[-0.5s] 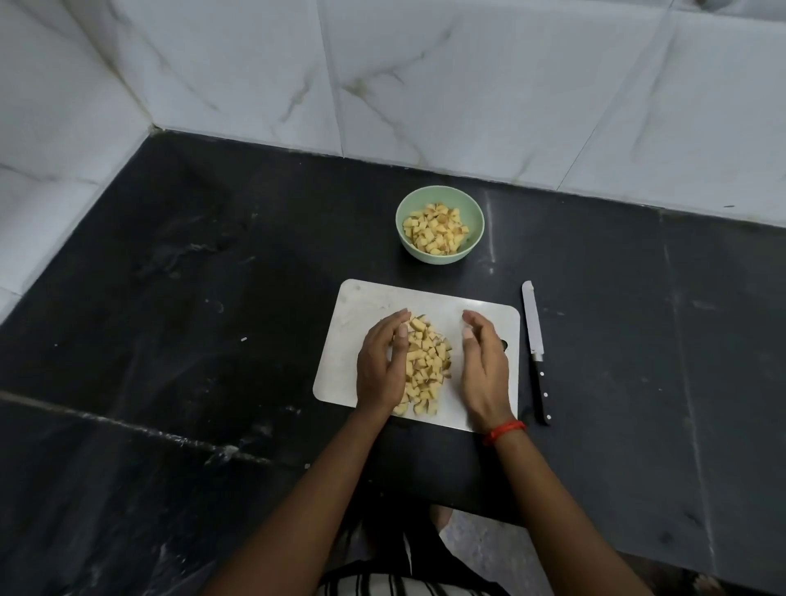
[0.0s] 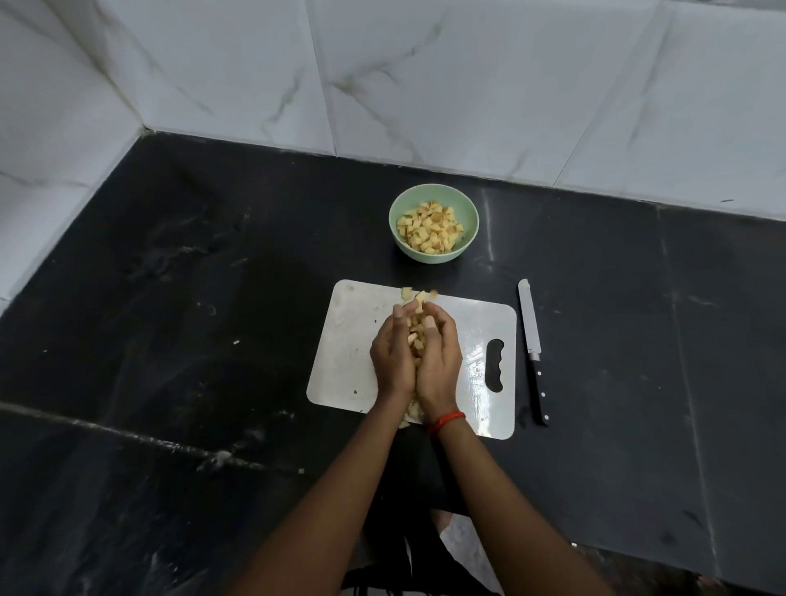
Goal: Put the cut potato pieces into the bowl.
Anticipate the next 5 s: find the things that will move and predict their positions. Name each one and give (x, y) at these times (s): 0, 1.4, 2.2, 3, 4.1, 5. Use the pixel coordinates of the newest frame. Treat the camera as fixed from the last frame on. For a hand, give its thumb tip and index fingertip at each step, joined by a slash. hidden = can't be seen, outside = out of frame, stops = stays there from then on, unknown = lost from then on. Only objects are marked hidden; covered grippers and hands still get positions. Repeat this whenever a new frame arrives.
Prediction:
handful of diced potato: (416, 334) (443, 218) hidden hidden hidden hidden
left hand: (400, 307)/(422, 307) (417, 153)/(431, 155) (441, 221)/(439, 187) (344, 285)/(364, 289) (364, 289)/(382, 293) (352, 287)/(377, 294)
right hand: (429, 322)/(425, 308) (484, 157)/(456, 165) (504, 179)/(496, 170) (413, 287)/(403, 284) (436, 347)/(452, 321) (405, 365)/(448, 313)

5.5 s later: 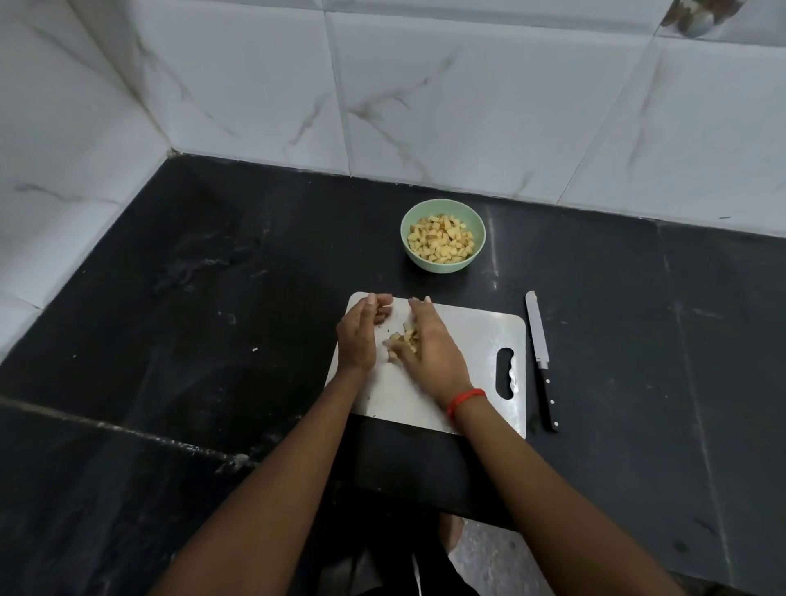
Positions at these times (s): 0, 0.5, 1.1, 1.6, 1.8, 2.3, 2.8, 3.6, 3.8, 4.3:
handful of diced potato: (403, 343) (406, 337) (422, 336) (448, 223) (445, 230) hidden hidden hidden hidden hidden
small bunch of potato pieces: hidden hidden hidden (418, 356) (418, 356) (418, 356) (413, 334) (421, 335) (440, 283) hidden
left hand: (370, 296)/(392, 299) (399, 309)/(416, 304) (382, 294)/(416, 311) (421, 169)/(451, 194) (411, 185)/(436, 199) (346, 262)/(378, 275) (352, 310)/(382, 324) (348, 312)/(379, 328) (351, 312)/(381, 327) (358, 312)/(384, 330)
right hand: (391, 332)/(412, 300) (418, 321)/(414, 307) (457, 303)/(438, 306) (478, 187)/(455, 193) (480, 193)/(460, 197) (424, 366)/(434, 324) (420, 346)/(422, 315) (425, 339)/(419, 334) (438, 288)/(439, 277) (430, 304)/(417, 295)

